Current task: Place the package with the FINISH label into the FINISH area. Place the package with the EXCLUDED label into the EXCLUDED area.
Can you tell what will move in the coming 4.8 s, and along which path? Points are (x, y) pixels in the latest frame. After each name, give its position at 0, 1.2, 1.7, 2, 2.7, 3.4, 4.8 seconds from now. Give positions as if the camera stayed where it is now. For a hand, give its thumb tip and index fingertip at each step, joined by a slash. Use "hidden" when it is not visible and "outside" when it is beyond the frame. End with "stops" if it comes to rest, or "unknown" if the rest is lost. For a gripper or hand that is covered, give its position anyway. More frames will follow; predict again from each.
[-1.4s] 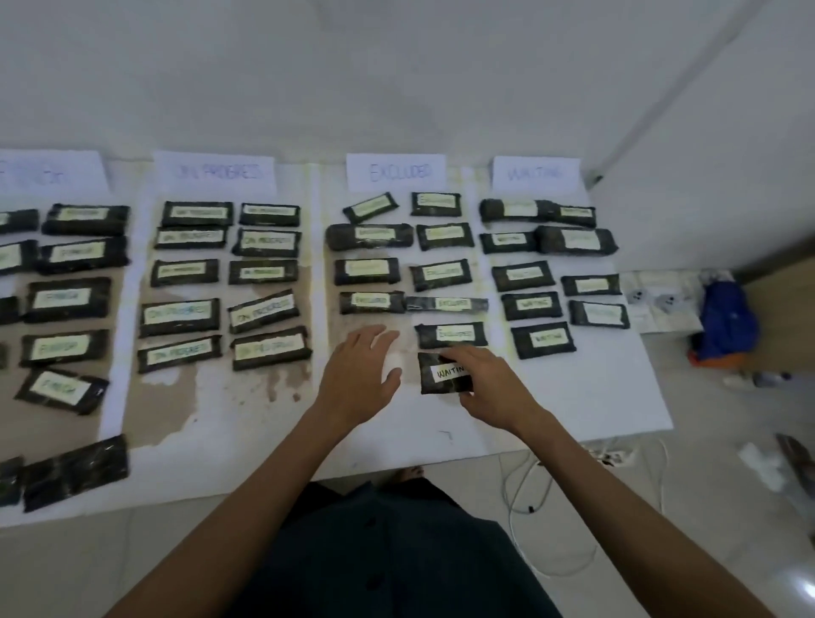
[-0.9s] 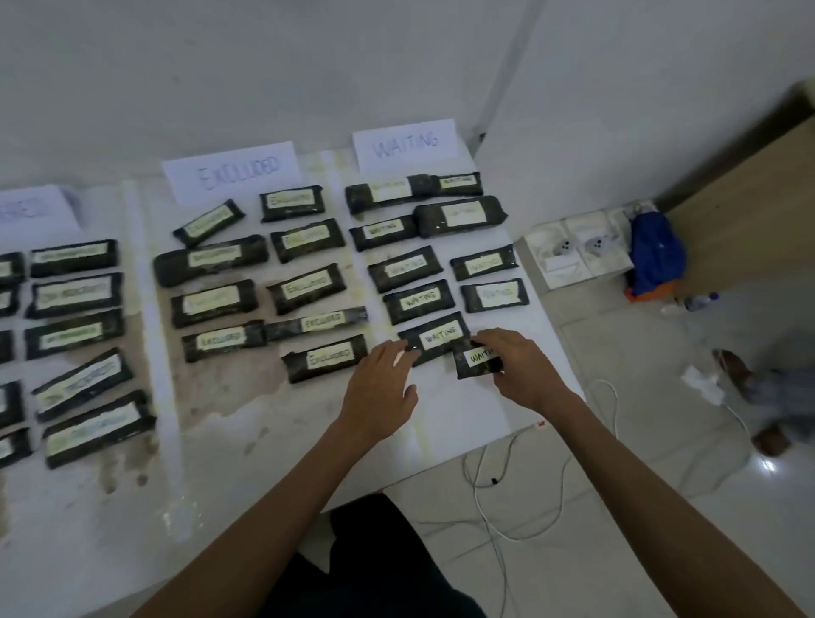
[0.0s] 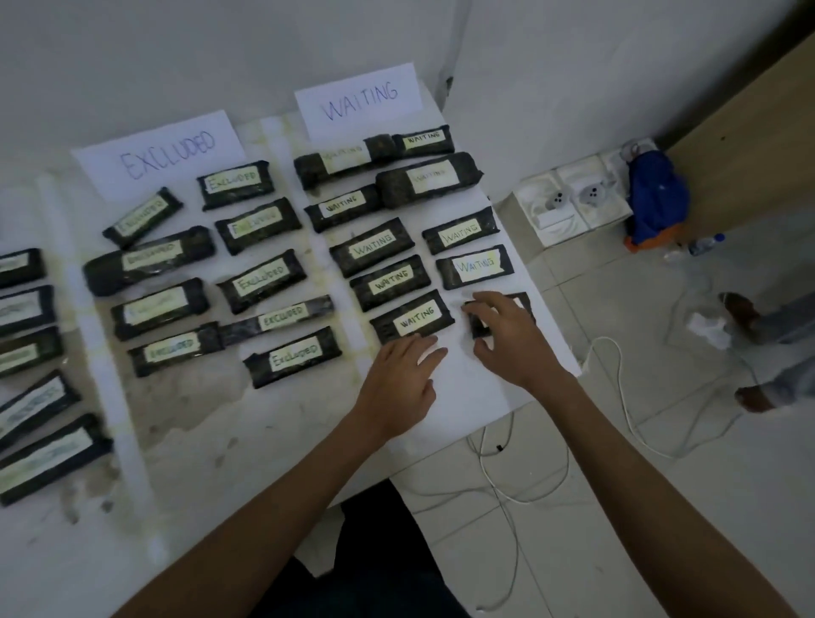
left hand: (426, 384)/(439, 354) outside outside outside outside outside outside
right hand: (480, 346)/(469, 312) outside outside outside outside outside outside

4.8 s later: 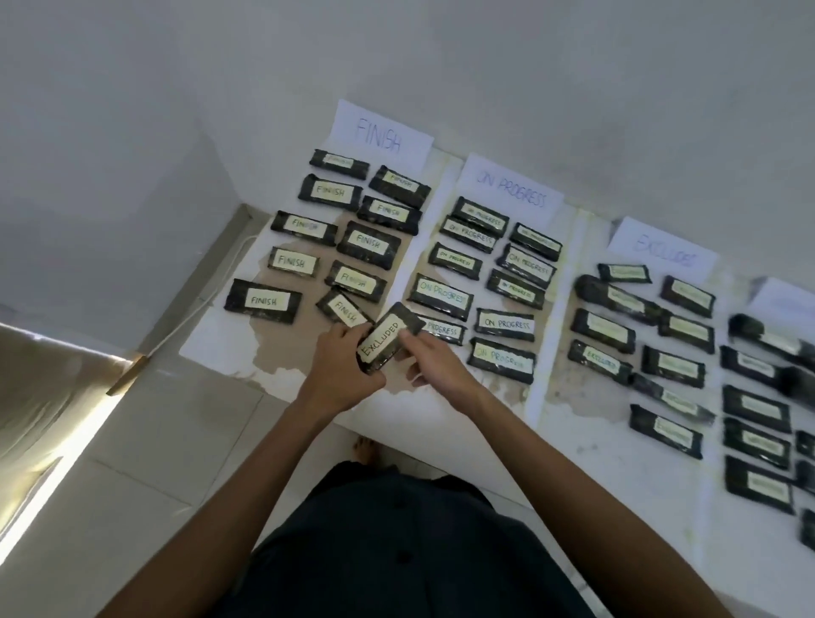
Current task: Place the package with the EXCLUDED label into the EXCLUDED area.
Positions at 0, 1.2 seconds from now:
black package labeled EXCLUDED: (386, 338) (597, 405)
left hand: (381, 371)/(371, 325) (568, 405)/(591, 386)
right hand: (401, 329)/(393, 346) (629, 481)/(622, 460)

